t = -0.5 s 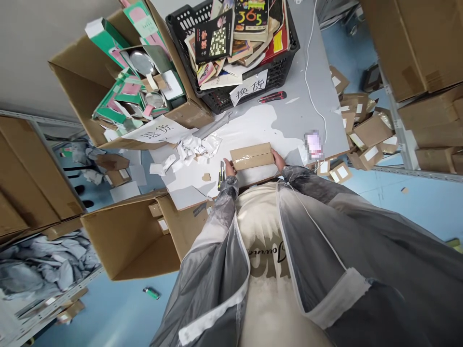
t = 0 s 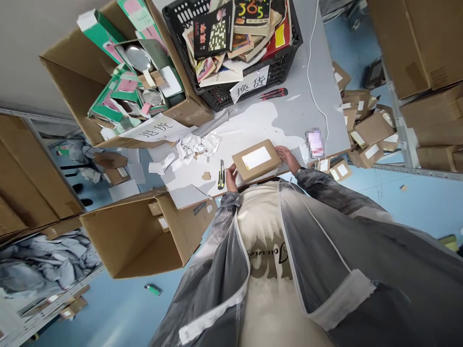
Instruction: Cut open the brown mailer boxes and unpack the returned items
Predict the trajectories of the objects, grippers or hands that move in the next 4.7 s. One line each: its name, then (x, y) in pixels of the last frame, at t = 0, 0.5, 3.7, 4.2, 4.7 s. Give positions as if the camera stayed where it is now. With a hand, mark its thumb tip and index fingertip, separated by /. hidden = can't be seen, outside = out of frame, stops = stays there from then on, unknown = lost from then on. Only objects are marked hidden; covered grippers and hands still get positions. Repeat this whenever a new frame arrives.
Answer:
black and yellow utility knife: (221, 175) (221, 175) (211, 160) (252, 161) (256, 161)
left hand: (226, 163)/(236, 163) (235, 160)/(226, 156) (221, 164)/(221, 163) (250, 165)/(249, 157) (250, 167)/(252, 159)
right hand: (280, 143)/(273, 148) (264, 151)/(264, 143) (262, 159)/(266, 155) stops

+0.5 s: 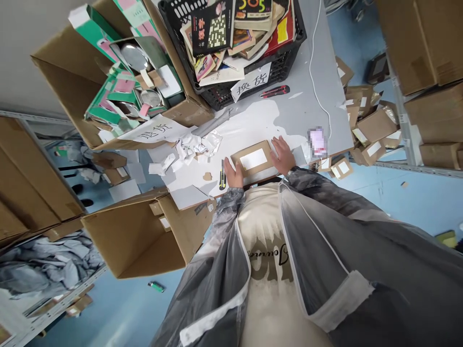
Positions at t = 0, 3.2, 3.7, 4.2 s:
black and yellow utility knife: (222, 176) (212, 160) (254, 161) (258, 161)
left hand: (237, 159)/(227, 155) (222, 164)/(222, 163) (252, 165)/(250, 157) (252, 167)/(254, 159)
right hand: (266, 150)/(266, 142) (264, 159)/(267, 155) stops

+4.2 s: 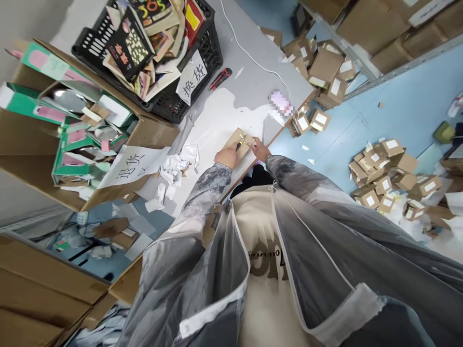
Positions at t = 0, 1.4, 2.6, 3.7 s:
black and yellow utility knife: (239, 145) (239, 142) (225, 166) (225, 177)
left hand: (237, 154)/(235, 146) (239, 146)/(235, 146) (226, 173)/(226, 169) (226, 180)/(225, 181)
right hand: (245, 142)/(248, 139) (252, 137)/(254, 136) (251, 136)/(253, 128) (231, 152)/(224, 141)

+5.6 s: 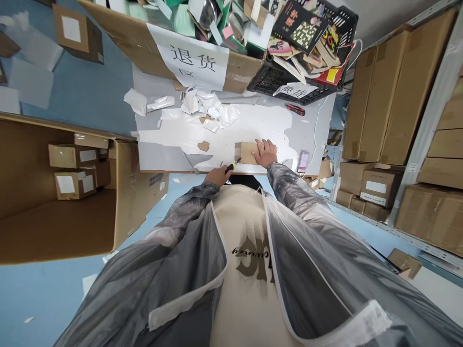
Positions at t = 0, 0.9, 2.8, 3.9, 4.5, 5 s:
black and yellow utility knife: hidden (222, 159) hidden (226, 139) (231, 139) (218, 141)
right hand: (252, 152)/(256, 141) (259, 146)/(256, 160) (253, 143)/(251, 134) (252, 154)/(257, 144) unknown

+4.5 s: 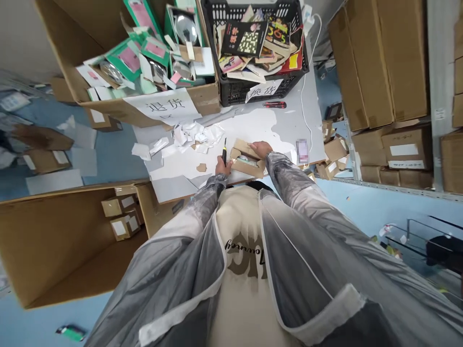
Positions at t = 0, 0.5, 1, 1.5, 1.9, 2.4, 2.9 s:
small brown mailer box: (247, 158) (240, 164) (243, 162) (250, 164) (255, 165) (253, 163) (257, 163)
black and yellow utility knife: (224, 153) (213, 158) (212, 157) (221, 145) (228, 149) (221, 156) (234, 156)
left hand: (233, 161)/(225, 158) (227, 161)/(218, 162) (231, 155)/(214, 159) (238, 155)/(222, 151) (241, 155)/(228, 153) (237, 154)/(228, 159) (244, 153)/(238, 160)

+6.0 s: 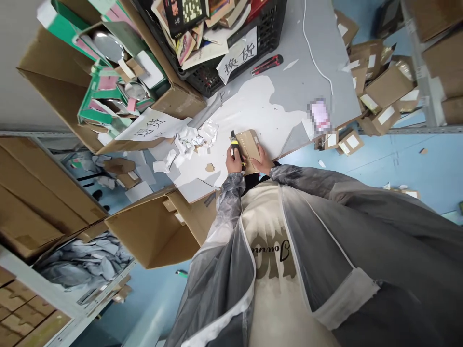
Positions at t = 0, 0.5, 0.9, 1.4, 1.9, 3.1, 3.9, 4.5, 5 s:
black and yellow utility knife: (234, 144) (246, 147) (247, 159) (250, 177) (251, 178) (248, 181) (251, 182) (225, 170) (224, 164)
left hand: (236, 146)/(236, 146) (246, 152)/(239, 144) (249, 166)/(245, 150) (250, 188)/(248, 178) (253, 188)/(247, 180) (251, 196)/(245, 181) (255, 191)/(248, 180) (236, 165)/(221, 168) (230, 160)/(217, 162)
right hand: (247, 157)/(254, 142) (247, 134)/(249, 130) (246, 131)/(249, 134) (248, 132)/(248, 133) (247, 131)/(251, 134) (243, 136)/(251, 136) (251, 154)/(241, 152) (245, 154)/(244, 138) (235, 138)/(244, 134)

